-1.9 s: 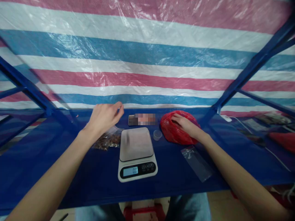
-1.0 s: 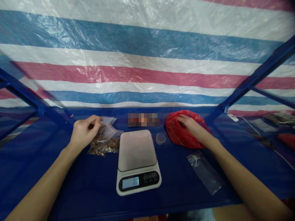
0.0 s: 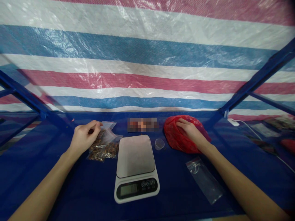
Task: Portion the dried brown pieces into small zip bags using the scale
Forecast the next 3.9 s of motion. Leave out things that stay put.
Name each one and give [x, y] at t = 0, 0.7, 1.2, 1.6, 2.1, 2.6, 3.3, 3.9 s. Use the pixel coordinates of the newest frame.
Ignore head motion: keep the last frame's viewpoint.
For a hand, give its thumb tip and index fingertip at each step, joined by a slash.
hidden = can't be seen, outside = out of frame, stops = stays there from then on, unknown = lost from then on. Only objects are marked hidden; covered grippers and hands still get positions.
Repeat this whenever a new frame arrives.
right hand: [178, 126]/[171, 127] [179, 124]/[173, 126] [185, 119]/[183, 119] [173, 126]/[172, 127] [158, 139]/[157, 140] [160, 141]/[157, 142] [160, 144]/[155, 145] [160, 144]/[154, 145]

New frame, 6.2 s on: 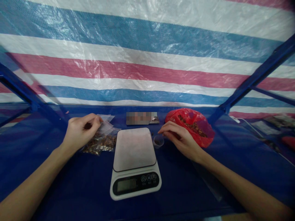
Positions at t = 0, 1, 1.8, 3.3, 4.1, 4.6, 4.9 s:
right hand: [164, 132]/[159, 135] [163, 133]/[158, 137] [166, 129]/[165, 130] [179, 117]/[174, 119] [188, 112]/[183, 112] [188, 111]/[185, 111] [167, 130]/[163, 132]

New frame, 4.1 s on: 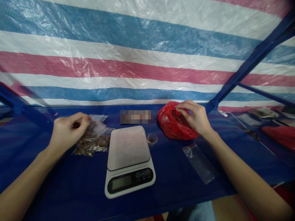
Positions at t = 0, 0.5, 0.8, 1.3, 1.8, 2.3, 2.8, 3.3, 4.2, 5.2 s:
right hand: [179, 108]/[175, 109] [179, 108]/[176, 108] [160, 126]/[156, 129] [155, 138]/[149, 139] [149, 141]/[144, 137] [152, 143]/[146, 136] [175, 115]/[167, 115] [195, 120]/[185, 122] [176, 113]/[172, 110] [183, 114]/[178, 116]

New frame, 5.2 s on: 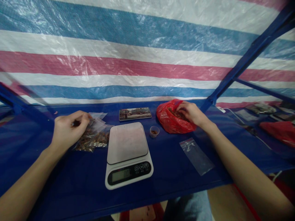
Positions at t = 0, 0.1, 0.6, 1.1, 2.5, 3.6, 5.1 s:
right hand: [181, 111]/[176, 113] [182, 110]/[178, 111] [161, 121]/[160, 123] [155, 128]/[152, 132] [155, 130]/[149, 130] [188, 116]/[183, 114] [156, 129]/[154, 130]

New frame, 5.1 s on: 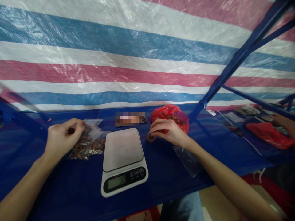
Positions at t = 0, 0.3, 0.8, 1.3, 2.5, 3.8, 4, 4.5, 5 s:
right hand: [151, 135]/[149, 136] [154, 126]/[149, 125] [168, 116]/[163, 116] [162, 114]/[158, 114] [164, 109]/[161, 111] [167, 116]/[163, 113] [166, 115]/[162, 115] [168, 116]/[164, 116] [160, 118]/[160, 116]

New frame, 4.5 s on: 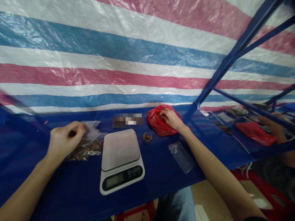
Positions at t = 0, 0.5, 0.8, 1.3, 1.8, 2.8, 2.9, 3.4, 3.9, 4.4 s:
pinch of dried brown pieces: hidden [156, 119] [147, 133] [147, 135] [148, 137] [148, 137] [148, 137] [148, 137] [148, 137] hidden
right hand: [163, 117]/[159, 118] [156, 119]/[155, 118] [146, 135]/[145, 133] [146, 134]/[144, 132] [148, 135]/[148, 131] [157, 121]/[153, 121] [157, 122]/[154, 124] [157, 126]/[152, 126] [157, 121]/[153, 122] [145, 137]/[143, 136]

